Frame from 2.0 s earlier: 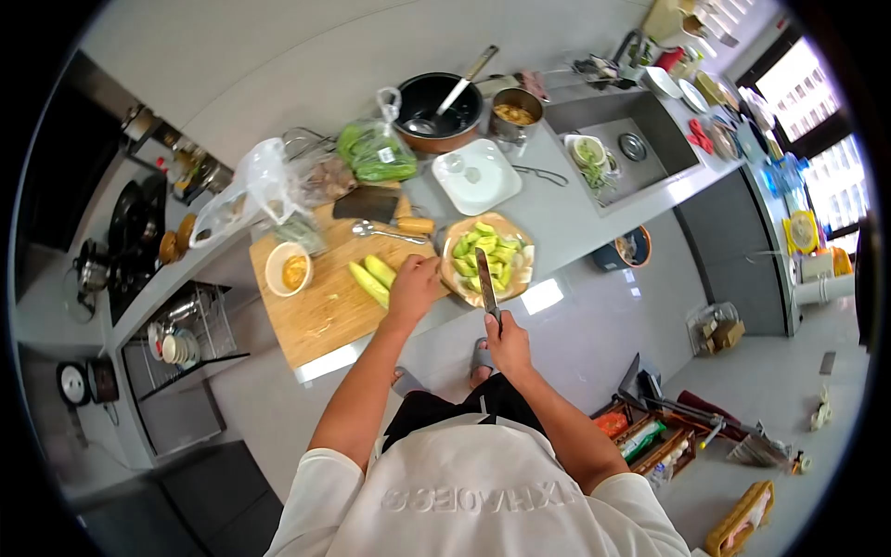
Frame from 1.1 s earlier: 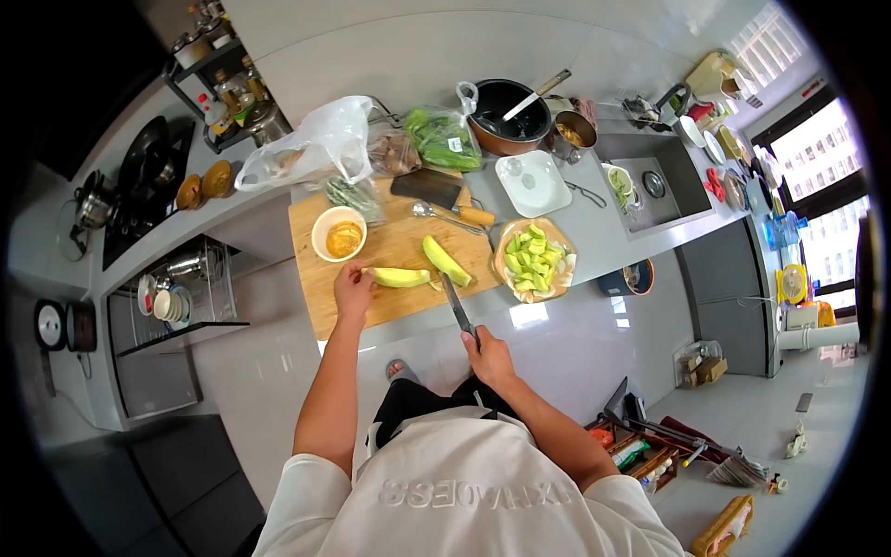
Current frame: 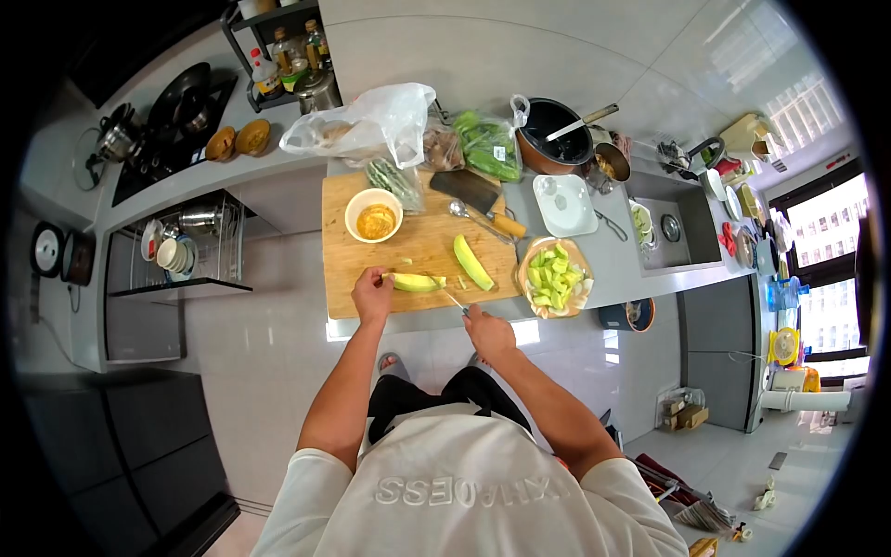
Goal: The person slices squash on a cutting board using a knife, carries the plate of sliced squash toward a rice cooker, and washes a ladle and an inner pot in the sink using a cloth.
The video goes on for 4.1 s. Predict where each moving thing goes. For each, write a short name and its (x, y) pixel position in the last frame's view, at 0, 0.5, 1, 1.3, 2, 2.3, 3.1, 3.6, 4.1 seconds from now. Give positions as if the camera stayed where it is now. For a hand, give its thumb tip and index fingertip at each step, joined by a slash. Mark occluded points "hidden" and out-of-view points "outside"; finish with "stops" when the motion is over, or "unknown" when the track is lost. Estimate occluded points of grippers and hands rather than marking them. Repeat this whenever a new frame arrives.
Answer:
kitchen knife with dark handle: (459, 305) (449, 302) (445, 298) (438, 302) (430, 303) (429, 301) (439, 323) (417, 319) (444, 308)
peeled green squash piece: (416, 281) (415, 284) (413, 284) (415, 283) (414, 283) (414, 283) (415, 283) (423, 277) (446, 268)
left hand: (392, 276)/(385, 271) (389, 279)/(382, 274) (388, 281)/(382, 276) (388, 282)/(381, 276) (385, 285)/(380, 281) (383, 287)/(379, 282) (386, 296)/(388, 278) (396, 292)/(410, 269) (434, 283)/(442, 258)
right hand: (466, 321)/(478, 319) (460, 323)/(474, 321) (456, 320)/(468, 318) (451, 323)/(464, 321) (441, 325)/(454, 323) (440, 323)/(452, 321) (444, 346)/(450, 357) (413, 336)/(411, 352) (443, 326)/(446, 339)

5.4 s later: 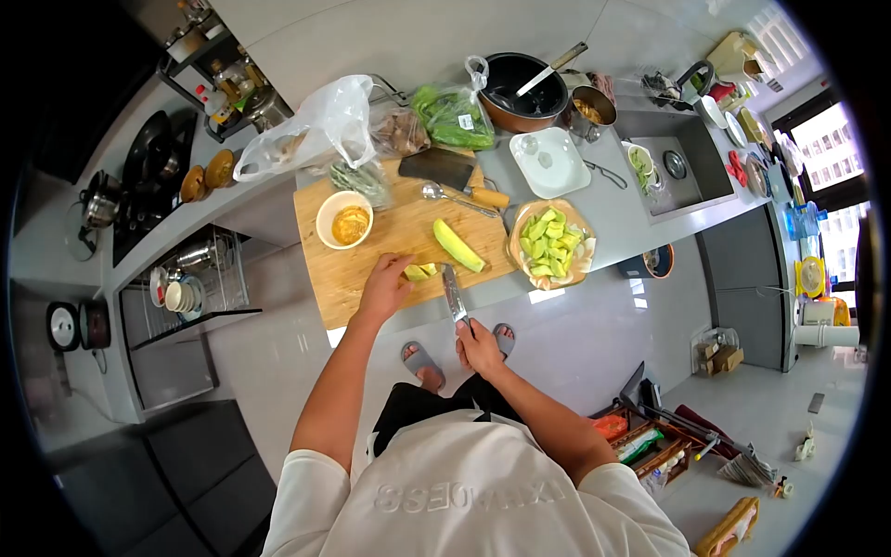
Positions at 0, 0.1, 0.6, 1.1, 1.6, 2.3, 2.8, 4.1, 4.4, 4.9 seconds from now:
kitchen knife with dark handle: (455, 301) (446, 301) (467, 292) (587, 268) (524, 274) (480, 287) (458, 292) (443, 286) (438, 288) (431, 287)
peeled green squash piece: (420, 272) (422, 270) (459, 256) (573, 240) hidden hidden hidden hidden hidden hidden
peeled green squash piece: (458, 246) (458, 246) (458, 246) (458, 246) (461, 250) (431, 255) (410, 271) stops
left hand: (410, 285)/(414, 258) (415, 284)/(422, 257) (456, 269)/(461, 247) (574, 240)/(579, 223) (456, 237)/(455, 220) (403, 255)/(400, 249) (375, 277)/(373, 271) stops
right hand: (460, 324)/(463, 340) (447, 320)/(451, 336) (467, 311)/(469, 327) (584, 279)/(585, 294) (531, 296)/(536, 308) (484, 310)/(495, 318) (472, 315)/(485, 312) (458, 309)/(472, 306) (454, 311)/(468, 306) (449, 309)/(463, 305)

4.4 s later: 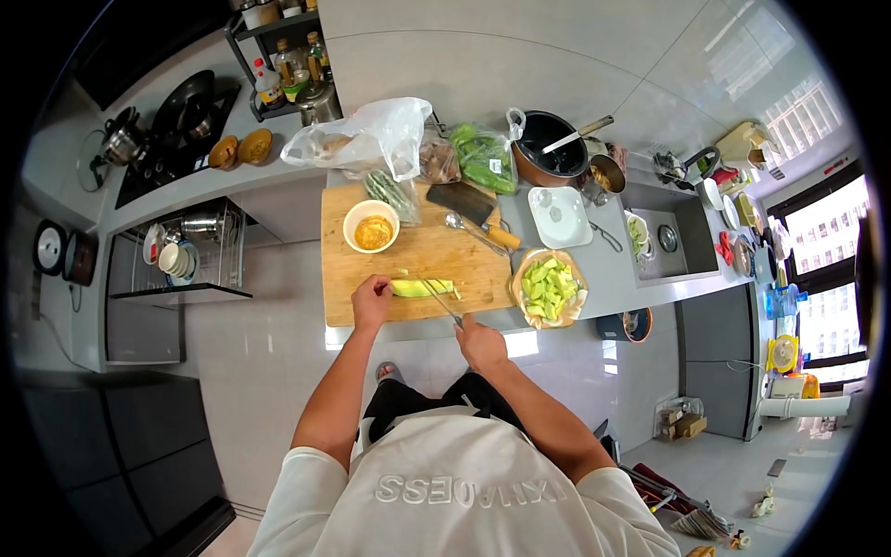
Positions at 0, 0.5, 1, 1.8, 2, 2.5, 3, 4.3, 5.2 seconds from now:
kitchen knife with dark handle: (447, 306) (440, 305) (438, 308) (429, 310) (428, 311) (424, 314) (446, 331) (503, 310) (476, 315)
peeled green squash piece: (420, 288) (420, 288) (423, 288) (423, 288) (423, 288) (423, 288) (421, 288) (504, 277) (444, 286)
left hand: (390, 286)/(388, 280) (390, 287)/(388, 281) (391, 290)/(390, 284) (392, 293)/(391, 288) (391, 294)/(391, 289) (390, 295)/(390, 291) (391, 305)/(395, 286) (502, 290)/(509, 265) (448, 294)/(454, 272)
right hand: (458, 329)/(470, 328) (453, 327)/(465, 326) (450, 332)/(462, 329) (442, 333)/(454, 330) (439, 333)/(451, 331) (435, 337)/(448, 336) (446, 356)/(451, 365) (502, 328)/(508, 338) (485, 339)/(486, 351)

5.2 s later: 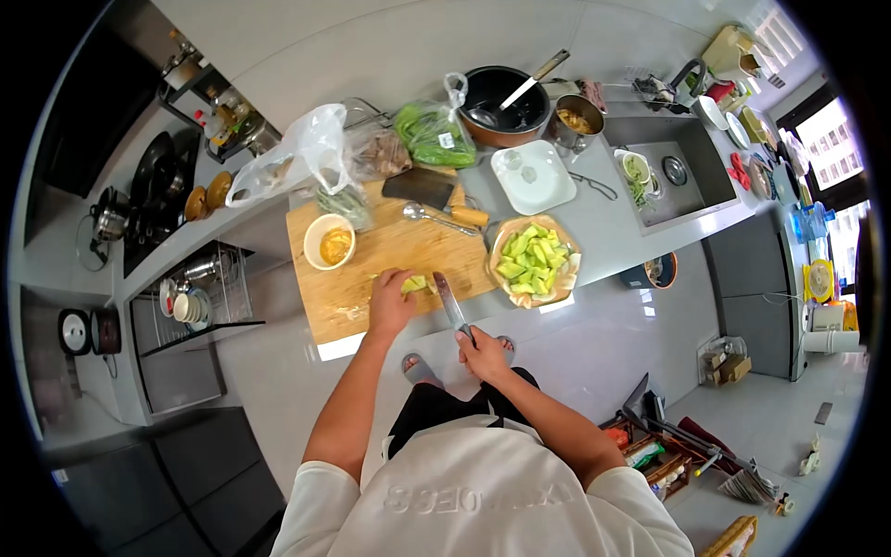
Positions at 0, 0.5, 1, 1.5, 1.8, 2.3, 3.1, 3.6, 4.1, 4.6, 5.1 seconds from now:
kitchen knife with dark handle: (452, 308) (436, 299) (441, 301) (540, 274) (489, 280) (431, 267) stops
peeled green squash piece: (414, 284) (406, 281) (429, 269) (523, 250) hidden hidden hidden hidden hidden hidden hidden
left hand: (414, 295)/(415, 270) (400, 294)/(408, 269) (430, 285)/(430, 257) (520, 261)/(520, 235) (454, 264)/(446, 243) (409, 266)/(399, 249) (410, 242)/(399, 225) (500, 281)/(489, 268) (517, 288)/(501, 275) (632, 188)/(630, 168) (752, 133)/(753, 121)
right hand: (460, 335)/(466, 347) (427, 324)/(432, 339) (435, 321)/(442, 335) (541, 299)/(548, 311) (507, 304)/(513, 297) (448, 249)/(450, 237) (434, 253)/(445, 241) (581, 217)/(574, 212) (575, 231)/(562, 225) (680, 186)/(678, 177) (781, 140)/(779, 139)

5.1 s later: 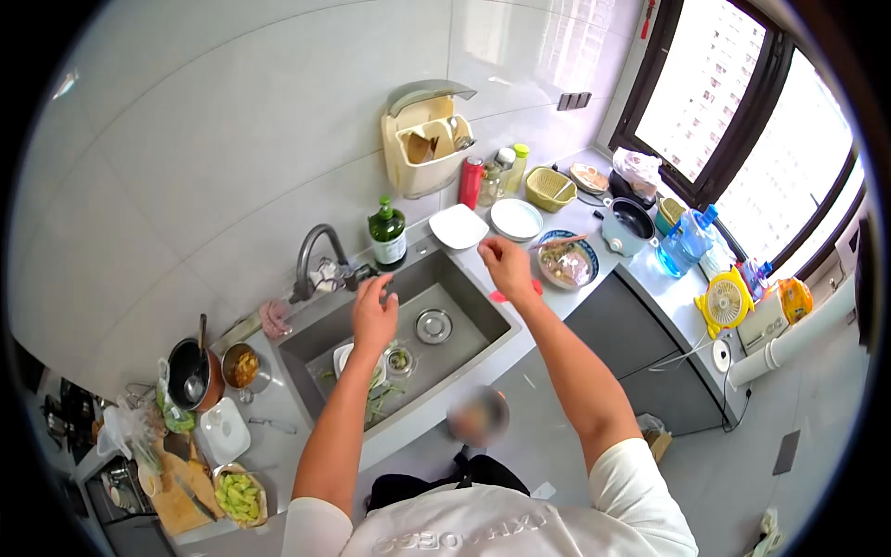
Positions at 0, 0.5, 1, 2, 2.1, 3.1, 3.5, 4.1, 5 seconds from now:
metal spoon: (464, 142) (464, 142) (465, 141) (442, 180) (436, 182) (329, 330) (256, 482) (230, 519) (232, 519)
metal spoon: hidden hidden hidden (464, 134) (460, 136) (412, 294) (304, 452) (226, 479) (233, 476)
left hand: (392, 297)/(389, 277) (442, 206)/(440, 190) (433, 213)/(432, 196) (447, 201)/(448, 211) (440, 202)/(443, 214) (340, 354)/(348, 356) (271, 499)/(277, 495) (239, 535)/(245, 533) (237, 526)/(240, 519)
right hand: (482, 250)/(484, 248) (482, 146)/(482, 152) (476, 137)/(478, 135) (474, 131)/(476, 135) (466, 129)/(471, 128) (405, 279)/(398, 277) (309, 454)/(304, 448) (233, 476)/(238, 475) (243, 503)/(246, 499)

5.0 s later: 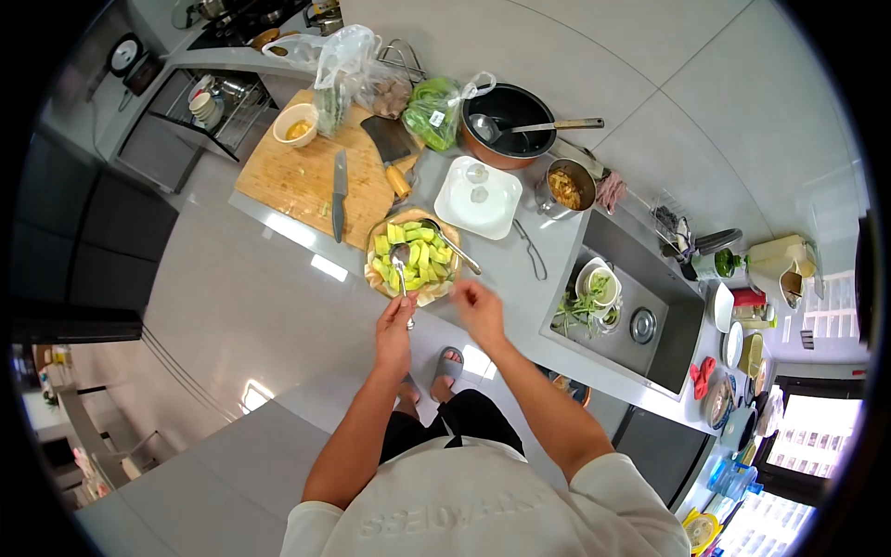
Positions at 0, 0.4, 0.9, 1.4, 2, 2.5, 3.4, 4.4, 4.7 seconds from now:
tan plate of sliced squash: (414, 258) (414, 258) (414, 258) (414, 258) (413, 257) (413, 261) (196, 182) (123, 121) (128, 124)
metal spoon: (402, 283) (417, 286) (433, 286) (427, 297) (421, 294) (422, 297) (183, 207) (119, 127) (127, 127)
metal spoon: (452, 245) (452, 245) (452, 245) (452, 245) (452, 245) (450, 244) (202, 155) (125, 104) (130, 108)
left hand: (407, 300)/(416, 295) (424, 305)/(430, 296) (398, 310)/(398, 303) (383, 303)/(381, 296) (367, 276)/(370, 269) (365, 271)/(373, 267) (156, 198)/(165, 195) (108, 135)/(112, 134) (116, 137)/(120, 135)
right hand: (452, 291)/(456, 289) (439, 323)/(437, 328) (459, 295)/(458, 295) (456, 307)/(452, 301) (473, 301)/(473, 289) (457, 282)/(454, 274) (209, 188)/(216, 182) (130, 111)/(132, 111) (134, 115)/(135, 114)

